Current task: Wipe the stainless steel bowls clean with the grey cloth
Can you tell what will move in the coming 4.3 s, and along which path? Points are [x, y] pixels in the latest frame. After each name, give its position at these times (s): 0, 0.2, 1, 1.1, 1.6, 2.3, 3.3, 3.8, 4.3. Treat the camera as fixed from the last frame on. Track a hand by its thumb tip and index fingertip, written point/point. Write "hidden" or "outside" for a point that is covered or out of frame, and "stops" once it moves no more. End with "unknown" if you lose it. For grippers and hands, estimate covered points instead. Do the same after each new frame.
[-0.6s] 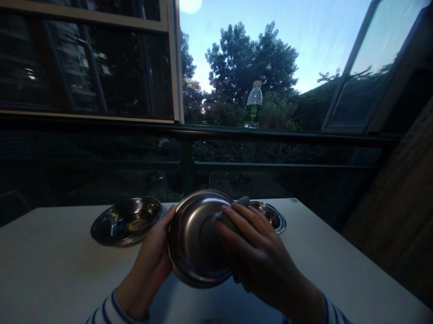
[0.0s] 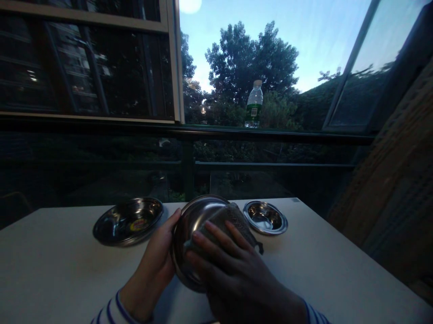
deep stainless steel bowl: [203, 241] [214, 258] [207, 251] [209, 251] [211, 254] [209, 243] [212, 242] [217, 251] [208, 236]
grey cloth: [225, 229] [238, 217] [222, 226] [223, 223] [223, 230] [221, 239] [224, 236] [228, 222] [241, 230]
left hand: [189, 213]/[200, 211] [197, 219]/[209, 220] [200, 219]/[204, 230] [203, 220]/[206, 235] [205, 221]/[212, 236] [192, 220]/[201, 220] [192, 216]/[199, 226] [210, 228]/[206, 252] [180, 210]/[189, 211]
right hand: [211, 281]/[192, 251] [224, 257]/[211, 224] [211, 273]/[199, 241] [217, 262]/[207, 232] [227, 241]/[217, 217] [196, 290]/[181, 265] [199, 296]/[185, 269] [218, 266]/[207, 233] [245, 233]/[240, 203]

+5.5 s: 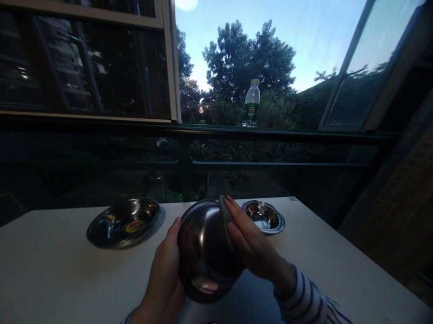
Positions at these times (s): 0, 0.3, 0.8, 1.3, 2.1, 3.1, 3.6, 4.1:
deep stainless steel bowl: [210, 252] [205, 240] [197, 237] [215, 252] [211, 249] [211, 251] [204, 239] hidden
grey cloth: [228, 221] [221, 233] [217, 231] [235, 227] [218, 225] [220, 224] [241, 229] [222, 236]
left hand: [185, 221]/[195, 218] [179, 219]/[189, 217] [173, 215]/[185, 210] [194, 224]/[205, 229] [199, 227]/[205, 253] [195, 223]/[201, 257] [171, 214]/[185, 212] unknown
right hand: [228, 232]/[222, 203] [195, 290]/[180, 255] [204, 270]/[198, 235] [236, 220]/[225, 203] [209, 265]/[201, 232] [213, 262]/[202, 233] [244, 215]/[234, 197] [202, 281]/[192, 252]

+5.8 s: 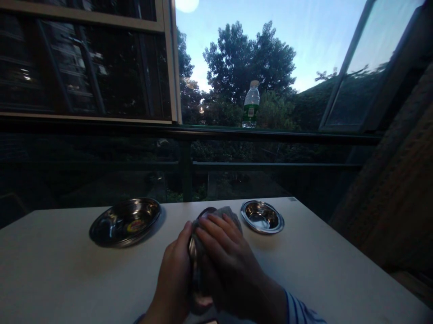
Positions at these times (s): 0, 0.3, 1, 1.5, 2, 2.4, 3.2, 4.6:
deep stainless steel bowl: [207, 261] [198, 236] [214, 266] [196, 238] [215, 258] [200, 243] [207, 247] [207, 266]
grey cloth: [218, 225] [211, 243] [224, 230] [225, 232] [223, 224] [252, 218] [254, 217] [245, 240]
left hand: [193, 224]/[199, 225] [175, 215]/[186, 213] [202, 228]/[206, 248] [172, 212]/[185, 210] [192, 223]/[201, 227] [180, 210]/[188, 221] [208, 227]/[203, 257] [222, 242]/[218, 228]
right hand: [204, 259]/[195, 232] [191, 292]/[172, 273] [228, 230]/[215, 213] [212, 268]/[207, 234] [228, 230]/[216, 212] [254, 200]/[246, 198] [259, 201]/[250, 198] [248, 210]/[233, 207]

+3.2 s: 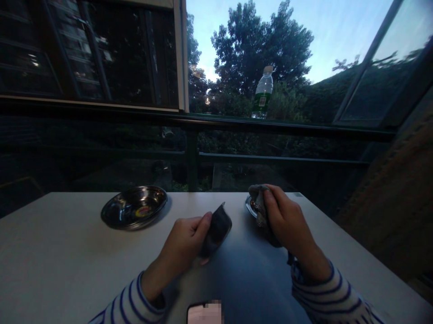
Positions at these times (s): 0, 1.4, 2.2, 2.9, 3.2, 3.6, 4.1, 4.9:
deep stainless steel bowl: [214, 234] [215, 256] stops
grey cloth: [260, 209] [251, 230] [241, 238] [244, 223] [249, 242] [246, 242] [237, 242] [249, 228]
left hand: [213, 216]/[208, 243] [227, 230]/[224, 217] [215, 213]/[212, 212] [253, 233]/[239, 203] [241, 227]/[244, 215] [233, 216]/[237, 215] [230, 207]/[234, 206] [224, 209]/[226, 212]
right hand: [266, 193]/[257, 189] [256, 201]/[240, 197] [257, 217]/[247, 212] [256, 224]/[239, 215] [251, 228]/[241, 226] [252, 221]/[248, 223] [247, 231]/[235, 212] [263, 209]/[252, 200]

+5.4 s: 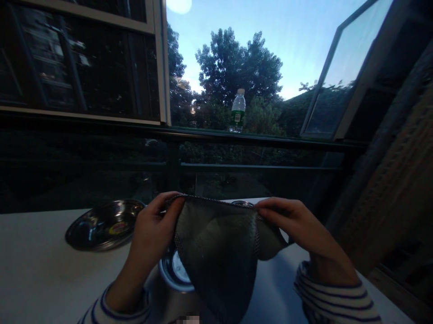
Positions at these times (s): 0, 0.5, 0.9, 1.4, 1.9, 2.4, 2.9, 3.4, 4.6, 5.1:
grey cloth: [220, 252] [214, 243] [215, 239] [218, 230] [215, 232] [210, 249] [185, 271] [186, 279] [202, 232] [203, 230]
left hand: [184, 198]/[184, 197] [171, 194]/[175, 189] [187, 201]/[185, 195] [182, 206]/[179, 204] [170, 228]/[179, 209] [178, 218]/[181, 218] [193, 215]/[191, 213] [200, 226]/[201, 222] [176, 196]/[172, 205] [196, 210]/[194, 216]
right hand: [260, 212]/[251, 210] [263, 197]/[255, 192] [267, 190]/[262, 185] [267, 188]/[265, 184] [263, 192]/[263, 185] [249, 204]/[247, 206] [229, 232]/[223, 222] [203, 246]/[191, 231] [226, 208]/[226, 219] [218, 211]/[216, 211]

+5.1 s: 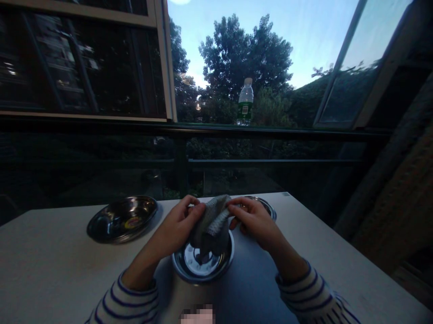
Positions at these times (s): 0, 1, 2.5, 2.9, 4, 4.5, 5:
grey cloth: [212, 225] [218, 223] [198, 236] [180, 248] [177, 264] [193, 278] [194, 278]
left hand: [205, 205]/[203, 211] [210, 212]/[207, 205] [180, 247]/[185, 238] [175, 245]/[184, 237] [169, 250]/[178, 243] stops
right hand: [227, 206]/[225, 206] [229, 209]/[227, 204] [202, 238]/[197, 231] [181, 247]/[182, 259] [176, 278]/[177, 281] [200, 299]/[202, 299] [206, 295]/[204, 297]

